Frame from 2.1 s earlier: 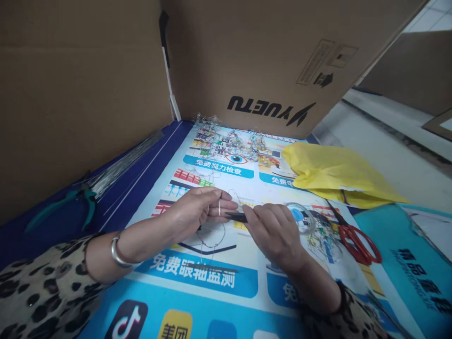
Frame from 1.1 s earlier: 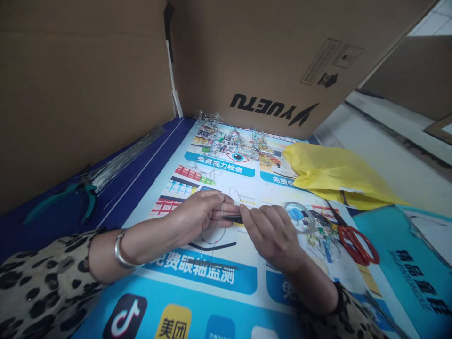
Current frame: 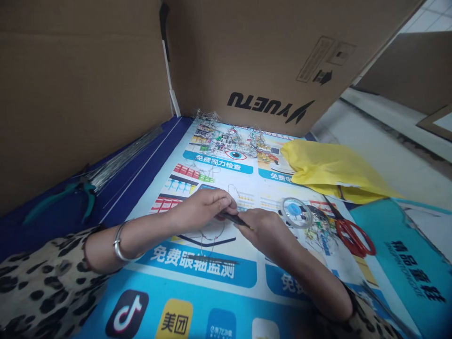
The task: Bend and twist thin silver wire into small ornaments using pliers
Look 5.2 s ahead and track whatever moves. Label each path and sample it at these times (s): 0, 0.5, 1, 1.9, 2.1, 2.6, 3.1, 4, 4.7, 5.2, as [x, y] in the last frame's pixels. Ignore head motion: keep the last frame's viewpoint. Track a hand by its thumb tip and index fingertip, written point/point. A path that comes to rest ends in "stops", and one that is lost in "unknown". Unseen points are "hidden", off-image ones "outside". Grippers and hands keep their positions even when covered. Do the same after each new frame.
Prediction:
yellow-handled needle-nose pliers: [240, 221] [244, 216] [245, 218] [253, 208] [258, 207] [261, 200] [231, 212] [229, 213] [232, 215] [238, 221]
thin bent silver wire piece: [223, 210] [224, 206] [225, 207] [228, 193] [225, 190] [220, 190] [219, 200] [219, 205] [221, 208] [222, 213]
left hand: [233, 201]/[239, 213] [232, 193]/[232, 201] [232, 194]/[230, 202] [228, 188]/[223, 197] [225, 183]/[219, 194] [221, 179]/[216, 191] [224, 186]/[220, 200] [226, 191]/[220, 205] [226, 196]/[222, 207] [230, 204]/[234, 214]
right hand: [236, 223]/[238, 225] [241, 217]/[244, 221] [240, 220]/[240, 221] [248, 207]/[242, 212] [256, 191]/[242, 196] [244, 207]/[243, 202] [242, 207]/[235, 198] [239, 208]/[232, 199] [241, 214]/[238, 214] [234, 222]/[237, 223]

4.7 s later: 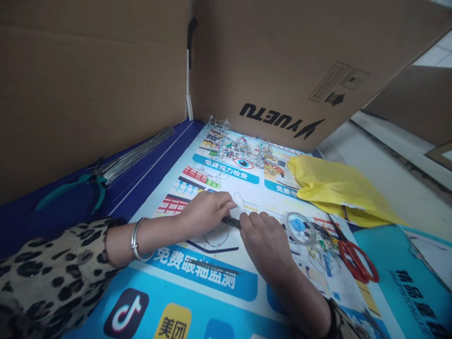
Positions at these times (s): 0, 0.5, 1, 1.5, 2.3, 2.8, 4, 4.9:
yellow-handled needle-nose pliers: [237, 223] [242, 230] [249, 229] [252, 225] [252, 223] [250, 224] hidden hidden
thin bent silver wire piece: [227, 215] [228, 220] [228, 209] [232, 207] [232, 204] [231, 205] [241, 208] [227, 211]
left hand: [234, 203]/[229, 214] [238, 213]/[241, 222] [233, 197]/[228, 209] [236, 204]/[229, 216] [231, 201]/[231, 204] [232, 201]/[231, 207] [240, 208]/[240, 211] [225, 210]/[216, 216]
right hand: [246, 223]/[243, 223] [238, 231]/[241, 232] [241, 227]/[244, 229] [243, 222]/[247, 229] [244, 221]/[249, 227] [243, 222]/[248, 228] [243, 214]/[239, 211] [233, 215]/[229, 214]

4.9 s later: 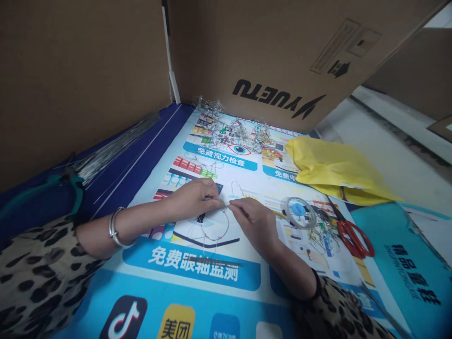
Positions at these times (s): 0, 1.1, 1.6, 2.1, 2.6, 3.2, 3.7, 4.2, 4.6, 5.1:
yellow-handled needle-nose pliers: hidden hidden hidden [258, 214] [257, 214] [249, 219] [245, 223] [246, 219] [246, 220] [245, 223]
thin bent silver wire piece: [225, 203] [229, 205] [228, 208] [224, 204] [223, 200] [224, 205] [225, 209] [227, 209] [227, 208] [227, 213]
left hand: [223, 203]/[214, 210] [223, 209]/[222, 210] [221, 216]/[220, 223] [219, 209]/[218, 214] [217, 202]/[219, 207] [220, 209]/[221, 213] [221, 212]/[222, 216] [222, 214]/[219, 220] [221, 212]/[219, 218] [221, 216]/[220, 222]
right hand: [232, 207]/[228, 205] [237, 208]/[233, 206] [235, 208]/[233, 206] [258, 216]/[257, 201] [263, 224]/[259, 212] [250, 225]/[248, 220] [245, 227]/[245, 220] [243, 226]/[244, 219] [245, 226]/[247, 219] [246, 229]/[247, 219]

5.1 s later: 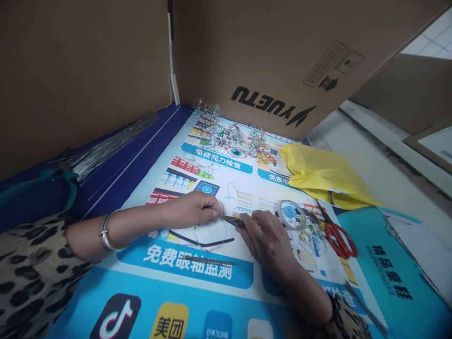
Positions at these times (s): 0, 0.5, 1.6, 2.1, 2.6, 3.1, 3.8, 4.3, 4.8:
left hand: [217, 215]/[216, 221] [215, 214]/[213, 222] [215, 214]/[212, 223] [215, 215]/[214, 222] [216, 214]/[215, 220] [216, 213]/[213, 219] [216, 214]/[214, 219] [225, 211]/[218, 221] [223, 213]/[216, 221]

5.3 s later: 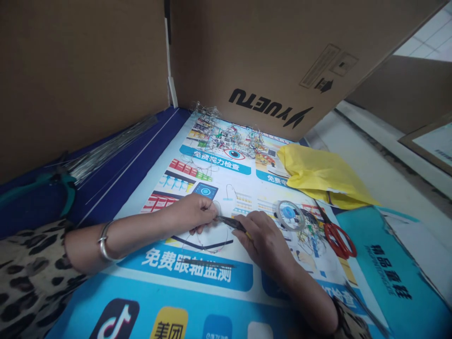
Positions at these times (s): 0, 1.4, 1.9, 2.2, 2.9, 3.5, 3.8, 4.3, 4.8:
yellow-handled needle-nose pliers: [239, 226] [247, 225] [242, 228] [243, 227] [244, 222] [247, 224] [251, 218] [247, 220] [251, 223]
left hand: [221, 215]/[216, 222] [217, 202]/[213, 211] [219, 203]/[213, 211] [218, 205]/[212, 213] [220, 208]/[214, 219] [219, 211]/[212, 220] [220, 205]/[213, 214] [221, 205]/[213, 214] [217, 205]/[216, 203]
right hand: [236, 231]/[235, 220] [234, 229]/[239, 221] [228, 234]/[233, 222] [228, 234]/[234, 222] [232, 227]/[235, 217] [243, 229]/[241, 219] [252, 223]/[249, 217] [246, 224]/[247, 222] [246, 225]/[246, 223]

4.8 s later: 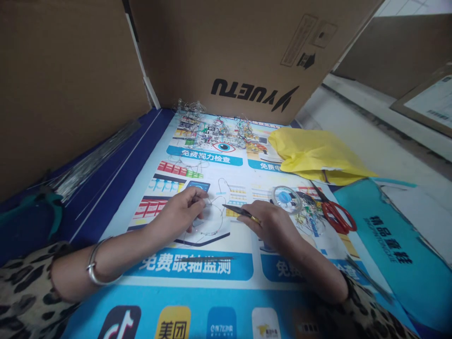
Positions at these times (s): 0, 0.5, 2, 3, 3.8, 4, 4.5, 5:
yellow-handled needle-nose pliers: [246, 214] [246, 213] [240, 218] stops
thin bent silver wire piece: [213, 202] [216, 201] [215, 209] [216, 215] stops
left hand: [208, 201]/[208, 200] [209, 208]/[214, 201] [218, 211]/[209, 219] [217, 217]/[217, 219] [219, 217]/[217, 221] [219, 218]/[213, 223] [217, 216]/[213, 222] [214, 215]/[212, 220]
right hand: [241, 216]/[242, 214] [241, 217]/[240, 214] [237, 222]/[237, 215] [234, 224]/[234, 216] [232, 224]/[234, 217] [232, 225]/[233, 218] [233, 226]/[233, 218] [236, 224]/[235, 215]

